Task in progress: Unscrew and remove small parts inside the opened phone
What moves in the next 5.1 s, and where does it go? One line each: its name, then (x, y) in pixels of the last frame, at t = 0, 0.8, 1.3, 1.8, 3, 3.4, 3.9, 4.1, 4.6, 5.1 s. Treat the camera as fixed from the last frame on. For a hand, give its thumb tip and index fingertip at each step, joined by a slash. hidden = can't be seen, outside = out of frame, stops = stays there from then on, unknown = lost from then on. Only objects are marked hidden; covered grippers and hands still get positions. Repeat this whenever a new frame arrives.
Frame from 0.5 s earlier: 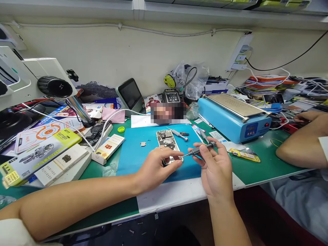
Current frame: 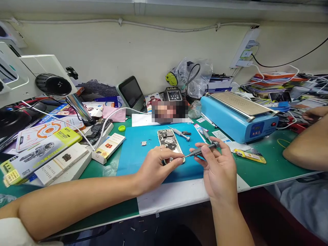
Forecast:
dark gray precision screwdriver: (201, 150) (201, 150) (201, 151) (201, 151) (174, 139) (176, 140) (176, 141) (175, 142) (171, 142) (171, 139)
left hand: (183, 158)/(188, 159) (183, 159)/(188, 162) (183, 160)/(187, 160) (183, 159)/(186, 166) (191, 190)/(182, 192) (188, 188)/(180, 190) (187, 182)/(180, 189) (187, 182)/(180, 189) (187, 185)/(179, 190) (188, 185)/(179, 190)
right hand: (202, 143)/(210, 137) (202, 143)/(210, 138) (203, 143)/(211, 138) (202, 144)/(211, 138) (175, 147)/(175, 136) (177, 148)/(177, 138) (177, 148)/(176, 139) (176, 150)/(174, 141) (181, 151)/(173, 134) (182, 147)/(171, 132)

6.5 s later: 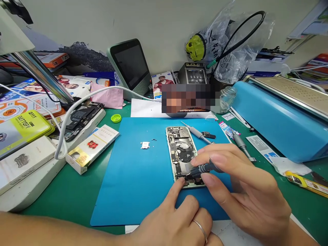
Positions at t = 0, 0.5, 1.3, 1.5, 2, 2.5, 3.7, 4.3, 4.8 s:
dark gray precision screwdriver: (201, 169) (232, 143) (226, 138) (227, 138) (222, 145) stops
light gray precision screwdriver: (197, 133) (197, 133) (197, 133) (197, 133) (200, 135) (218, 135) (235, 139) (287, 174) (312, 244)
left hand: (212, 228)/(198, 240) (211, 227)/(198, 241) (214, 227)/(199, 238) (212, 227)/(199, 240) (209, 222)/(199, 239) (212, 226)/(200, 241) (208, 222)/(199, 242) (218, 232)/(220, 232) (218, 240)/(222, 235)
right hand: (205, 172)/(206, 155) (230, 135)/(241, 111) (222, 137)/(219, 128) (220, 135)/(217, 131) (210, 142)/(209, 142) (236, 133)/(232, 130) (222, 139)/(234, 117) (277, 157)/(312, 132) (294, 225)/outside

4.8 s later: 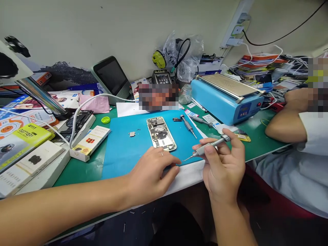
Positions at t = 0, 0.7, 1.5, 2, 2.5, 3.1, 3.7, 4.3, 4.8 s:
left hand: (179, 167)/(183, 167) (179, 166)/(183, 172) (179, 165)/(181, 175) (179, 165)/(182, 174) (178, 165)/(180, 175) (179, 167)/(182, 173) stops
right hand: (205, 144)/(221, 130) (201, 148)/(218, 132) (199, 147)/(216, 131) (198, 148)/(214, 132) (198, 148)/(215, 132) (197, 149)/(214, 133) stops

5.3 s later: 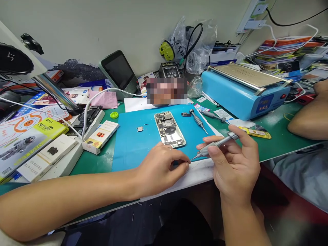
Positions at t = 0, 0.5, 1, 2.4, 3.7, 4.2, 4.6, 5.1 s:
light gray precision screwdriver: (215, 145) (218, 146) (217, 146) (218, 146) (210, 106) (181, 118) (176, 120) (169, 122)
left hand: (187, 164)/(191, 169) (189, 163)/(191, 169) (187, 163)/(190, 168) (189, 166)/(191, 168) (192, 168)/(191, 161) unknown
right hand: (208, 145)/(230, 127) (210, 145)/(233, 126) (210, 145)/(233, 127) (210, 146)/(233, 127) (201, 107)/(225, 79) (180, 127)/(184, 105) (175, 129)/(172, 105) (166, 132)/(163, 116)

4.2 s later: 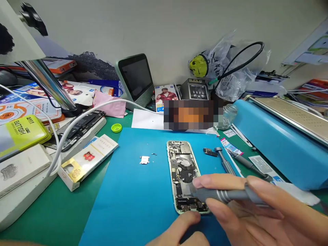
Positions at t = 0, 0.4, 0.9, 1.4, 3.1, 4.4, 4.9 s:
light gray precision screwdriver: (228, 195) (212, 186) (200, 188) (196, 186) hidden (187, 190) (187, 195)
right hand: (218, 204)/(247, 179) (200, 190)/(214, 162) (187, 197)/(193, 178) (185, 200)/(192, 172) unknown

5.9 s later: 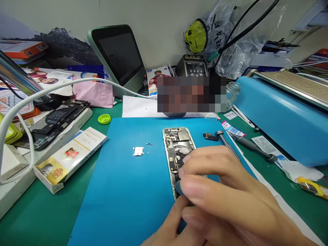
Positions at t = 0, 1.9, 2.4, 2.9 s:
light gray precision screwdriver: (181, 187) (192, 191) (189, 191) (187, 195)
right hand: (186, 208)/(180, 186) (202, 199)/(185, 196) (196, 195)/(186, 192) (193, 200)/(185, 199)

